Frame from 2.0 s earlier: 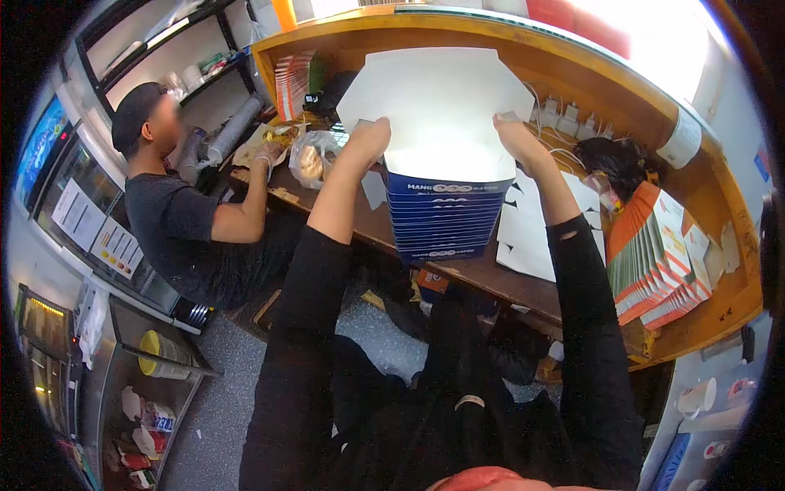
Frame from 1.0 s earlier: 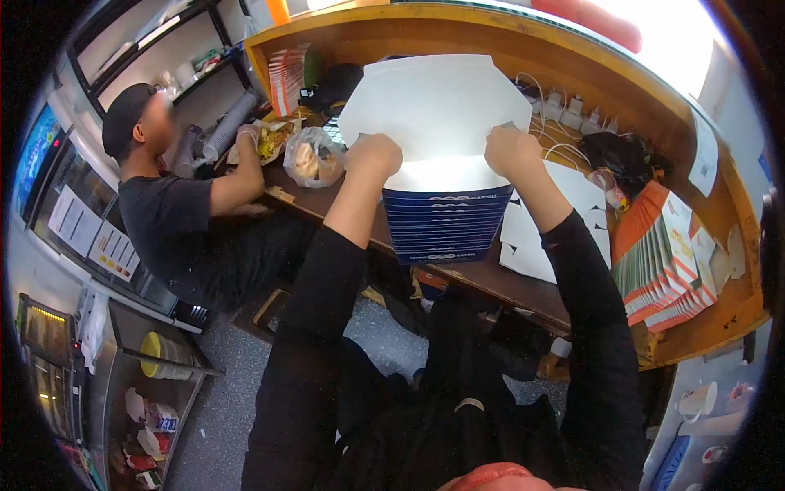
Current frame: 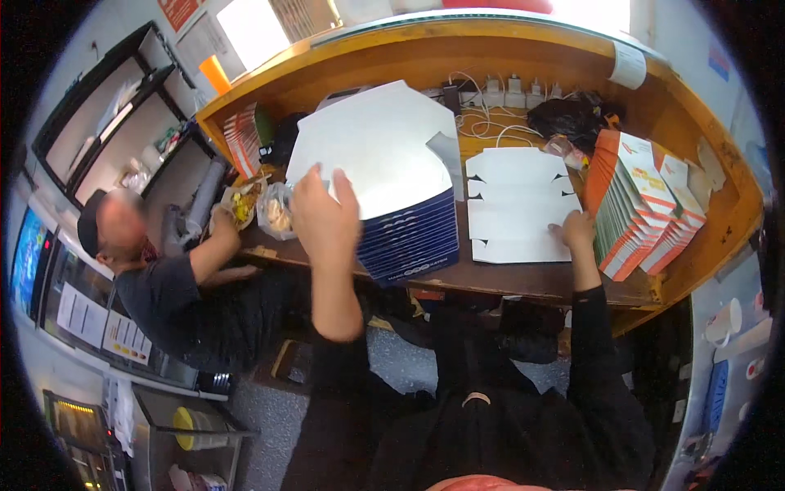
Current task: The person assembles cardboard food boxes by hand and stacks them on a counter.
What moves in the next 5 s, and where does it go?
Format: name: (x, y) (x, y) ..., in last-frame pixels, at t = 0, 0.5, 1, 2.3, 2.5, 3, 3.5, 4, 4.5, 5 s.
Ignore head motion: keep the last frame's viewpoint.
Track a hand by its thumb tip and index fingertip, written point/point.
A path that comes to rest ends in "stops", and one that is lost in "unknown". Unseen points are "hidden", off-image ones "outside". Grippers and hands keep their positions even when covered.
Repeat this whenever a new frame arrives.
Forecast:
left hand: (337, 175)/(317, 169) (502, 269)/(476, 245) (501, 271)/(482, 249) (448, 399)/(455, 396) (444, 402)/(446, 402) (420, 359)/(417, 361) (406, 382)/(397, 396) (391, 399)/(386, 412) (359, 379)/(335, 383) (358, 378)/(335, 382)
right hand: (550, 228)/(577, 218) (559, 227)/(587, 221) (567, 217)/(575, 211) (558, 233)/(561, 233) stops

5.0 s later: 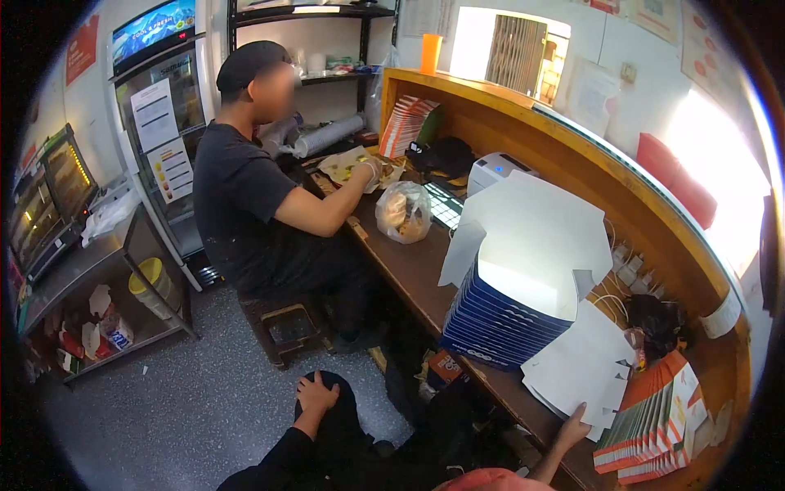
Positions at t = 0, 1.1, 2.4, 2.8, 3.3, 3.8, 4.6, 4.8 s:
blue and orange cardboard food box, white inside: (581, 366) (580, 367) (660, 363) (682, 394) (376, 328) (341, 376) (338, 349) (339, 356)
left hand: (337, 387)/(314, 372) (336, 385)/(314, 373) (338, 385)/(316, 372) (338, 385)/(316, 372) (224, 342)/(231, 329) (358, 377)/(360, 373) (373, 375)/(378, 369) (336, 357)/(361, 365)
right hand: (584, 403)/(584, 405) (584, 403)/(585, 405) (625, 435)/(635, 435) (616, 462)/(636, 473) (470, 407)/(476, 389) (406, 425)/(386, 398) (401, 401)/(393, 378) (397, 412)/(385, 393)

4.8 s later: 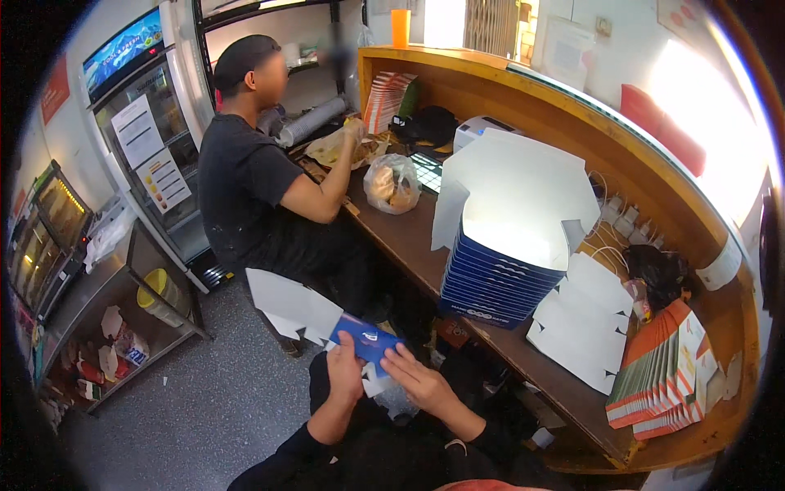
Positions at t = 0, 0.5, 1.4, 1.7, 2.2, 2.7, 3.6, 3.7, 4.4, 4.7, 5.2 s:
blue and orange cardboard food box, white inside: (341, 329) (346, 324) (403, 383) (399, 378) (391, 376) (406, 387) (369, 363) (369, 364) (376, 339) (380, 341) (373, 335)
left hand: (337, 330)/(363, 335) (360, 340)/(380, 344) (389, 418)/(395, 414) (396, 418)/(384, 420) (394, 420)/(399, 410) (404, 397)/(402, 359) (327, 367)/(333, 359) (327, 368)/(333, 359) (350, 348)/(351, 343) (353, 336)/(358, 330) (375, 347)/(378, 344)
right hand: (403, 378)/(388, 360) (404, 366)/(390, 348) (402, 376)/(398, 368) (399, 391)/(398, 387) (404, 408)/(398, 404) (410, 419)/(400, 382) (432, 353)/(422, 356) (431, 352)/(420, 356) (381, 389)/(382, 363) (394, 378)/(390, 356) (399, 366)/(397, 346)

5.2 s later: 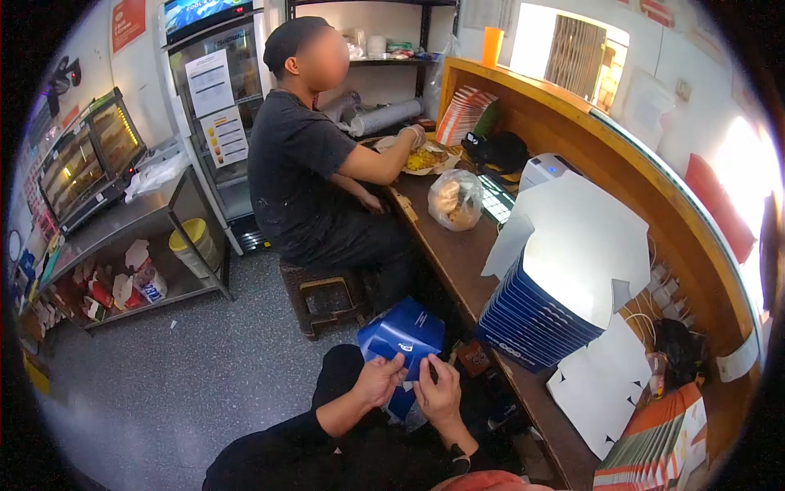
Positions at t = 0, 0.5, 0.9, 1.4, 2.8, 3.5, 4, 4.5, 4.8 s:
blue and orange cardboard food box, white inside: (402, 344) (375, 352) (376, 359) (384, 348) (374, 341) (377, 330) (363, 323) (368, 327) (373, 334)
left hand: (400, 356)/(403, 354) (381, 335)/(387, 355) (378, 334)/(390, 355) (382, 343)/(391, 366) (348, 377)/(356, 372) (339, 370)/(332, 348) (340, 357)/(322, 328) (347, 359)/(327, 330) (343, 358)/(320, 332)
right hand: (418, 380)/(423, 361) (389, 385)/(391, 365) (392, 393)/(388, 376) (407, 391)/(397, 376) (391, 394)/(387, 380) (372, 369)/(377, 355) (357, 370)/(362, 366) (371, 361)/(373, 358) (349, 385)/(354, 371)

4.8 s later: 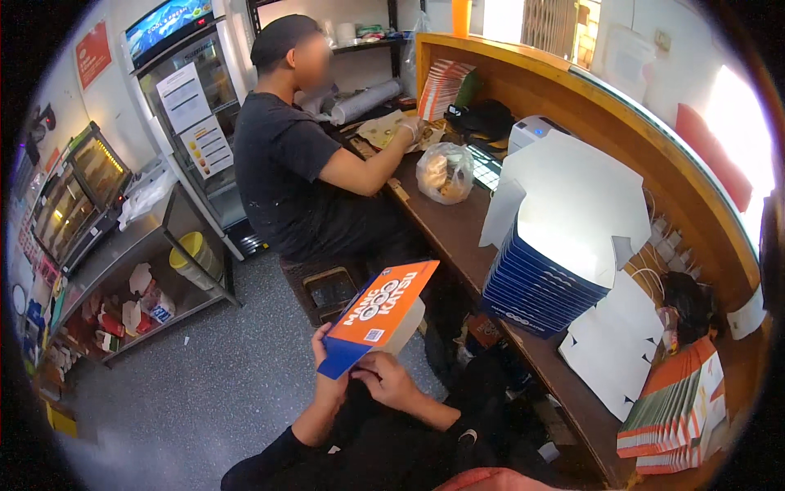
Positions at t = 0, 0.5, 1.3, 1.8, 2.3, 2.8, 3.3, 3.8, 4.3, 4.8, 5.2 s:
blue and orange cardboard food box, white inside: (378, 319) (449, 306) (576, 204) (581, 206) (583, 208) (570, 223) (582, 233) (570, 217) stops
left hand: (352, 347)/(328, 324) (374, 273)/(369, 243) (525, 171)/(526, 166) (527, 177)/(521, 174) (543, 182)/(536, 184) (527, 195)/(520, 195) (518, 199)/(510, 198) (491, 174)/(456, 156) (491, 379)/(518, 363) (480, 396)/(502, 381) (475, 399)/(499, 382)
right hand: (362, 372)/(365, 358) (523, 292)/(519, 272) (636, 217)/(616, 212) (627, 217)/(615, 222) (611, 228)/(617, 232) (608, 243)/(609, 241) (607, 239)/(606, 251) (614, 391)/(630, 401) (611, 394)/(624, 412) stops

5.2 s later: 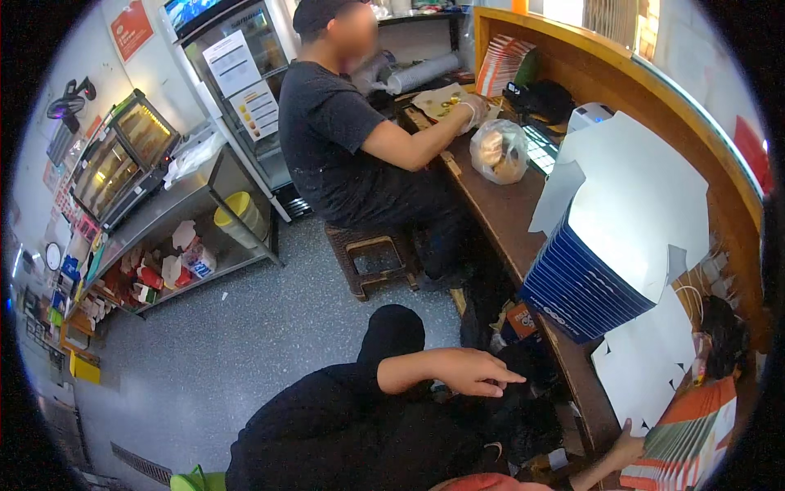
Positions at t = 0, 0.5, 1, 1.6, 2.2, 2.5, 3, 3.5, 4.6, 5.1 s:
blue and orange cardboard box blank, white inside: (644, 362) (643, 360) (642, 358) (720, 416) (402, 275) (395, 291) (398, 270) (401, 265) (442, 354) (433, 354)
left hand: (499, 393)/(527, 380) (535, 397)/(562, 379) (555, 399)/(582, 373) (537, 374)/(567, 351) (355, 323)/(383, 279) (368, 290)/(378, 281) (408, 287)/(418, 289) (397, 289)/(423, 308) (424, 400)/(425, 400) (427, 374)/(436, 355)
right hand: (631, 421)/(638, 441) (637, 424)/(648, 434) (648, 407)/(646, 404) unknown

